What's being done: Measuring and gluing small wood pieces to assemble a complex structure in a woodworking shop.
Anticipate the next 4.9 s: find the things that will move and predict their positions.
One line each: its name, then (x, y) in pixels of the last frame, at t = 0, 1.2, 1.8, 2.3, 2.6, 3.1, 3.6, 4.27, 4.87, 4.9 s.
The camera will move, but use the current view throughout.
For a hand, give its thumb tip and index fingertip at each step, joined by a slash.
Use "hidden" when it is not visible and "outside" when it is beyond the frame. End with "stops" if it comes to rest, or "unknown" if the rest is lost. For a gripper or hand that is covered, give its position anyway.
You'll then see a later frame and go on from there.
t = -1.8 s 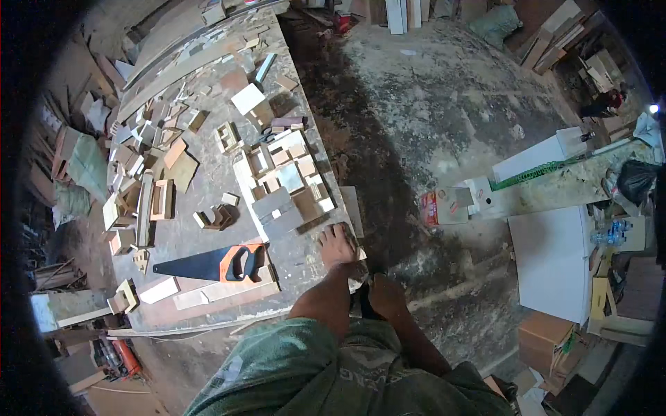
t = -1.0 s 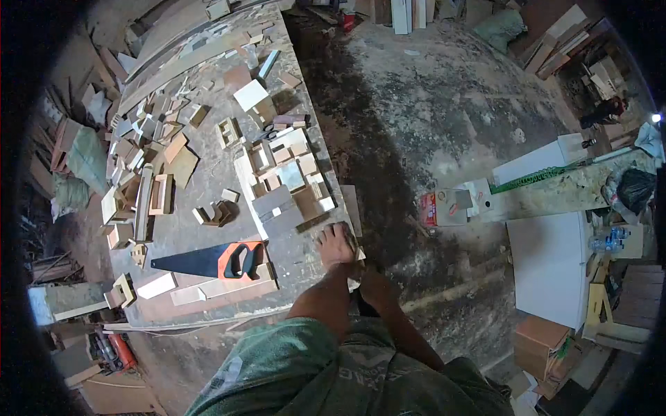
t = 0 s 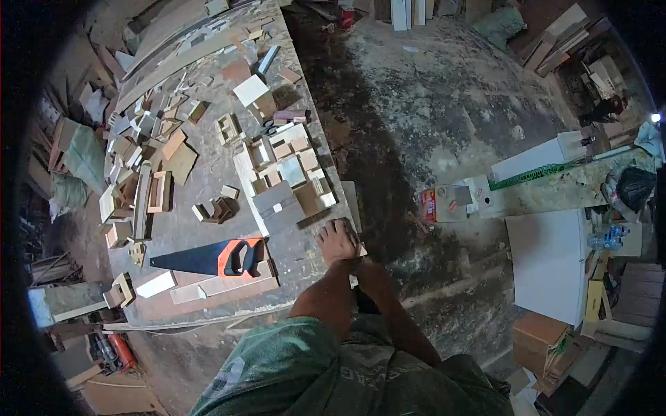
small utility knife: (361, 257) (363, 264) (360, 266) (365, 271) (360, 253) (365, 253) (360, 251) (358, 254) (364, 259) (363, 258)
right hand: (359, 272)/(363, 272) (358, 274)/(362, 273) (359, 283)/(362, 281) (366, 286)/(368, 281) (353, 271)/(355, 267) (359, 267)/(358, 264) (351, 269)/(357, 267) (348, 268)/(357, 271) (354, 267)/(361, 263) (355, 269)/(360, 264)

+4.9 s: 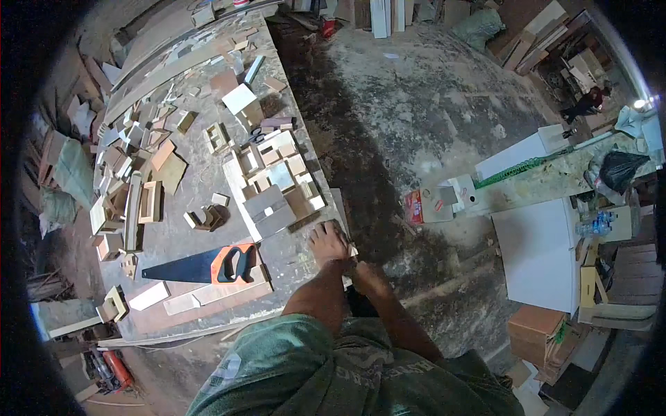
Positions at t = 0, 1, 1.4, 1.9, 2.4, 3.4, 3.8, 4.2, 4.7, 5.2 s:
left hand: (343, 235)/(332, 226) (341, 235)/(332, 225) (328, 237)/(320, 230) (337, 227)/(329, 222) (331, 232)/(323, 226) (339, 233)/(330, 227) stops
right hand: (348, 270)/(352, 265) (347, 271)/(353, 270) (332, 274)/(348, 278) (339, 268)/(347, 265) (349, 275)/(350, 268) (351, 274)/(350, 270) (351, 276)/(352, 275) (351, 277)/(354, 267) stops

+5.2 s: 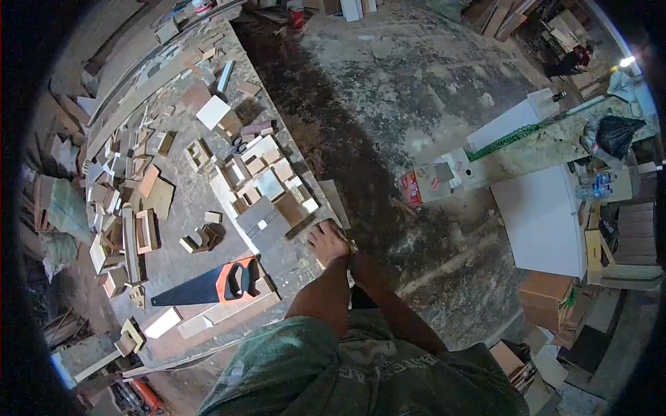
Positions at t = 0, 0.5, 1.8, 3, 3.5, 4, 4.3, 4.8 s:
small utility knife: (353, 246) (359, 261) (357, 258) (355, 256) (351, 256) (355, 249) (354, 254) (360, 254)

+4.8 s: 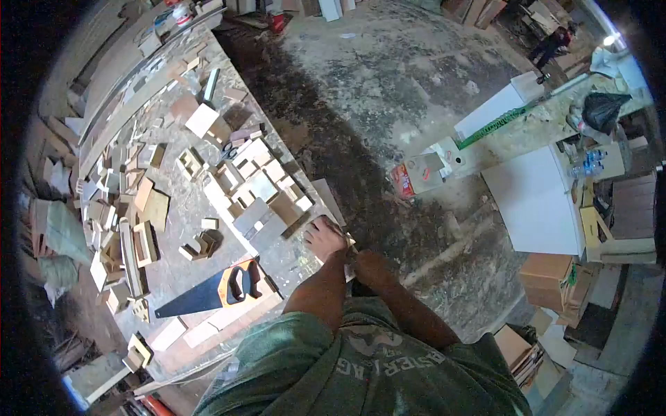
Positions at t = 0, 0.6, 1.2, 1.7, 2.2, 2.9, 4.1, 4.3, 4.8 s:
small utility knife: (354, 249) (349, 253) (352, 251) (355, 252) (358, 256) (347, 253) (356, 266) (342, 243) (350, 244)
right hand: (352, 266)/(353, 256) (351, 268)/(354, 265) (353, 267)/(355, 262) (361, 272)/(362, 266) (363, 276)/(364, 275) (347, 269)/(348, 262) (349, 271)/(349, 266) (341, 259)/(341, 253) (349, 264)/(348, 262)

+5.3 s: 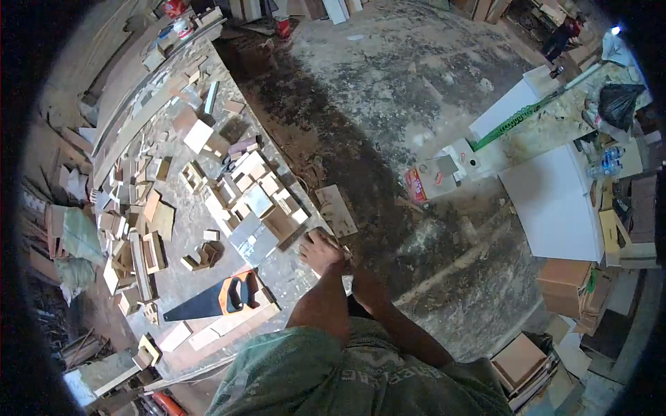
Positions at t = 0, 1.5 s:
small utility knife: (353, 266) (358, 254)
right hand: (360, 280)/(362, 274) (355, 266)/(355, 259)

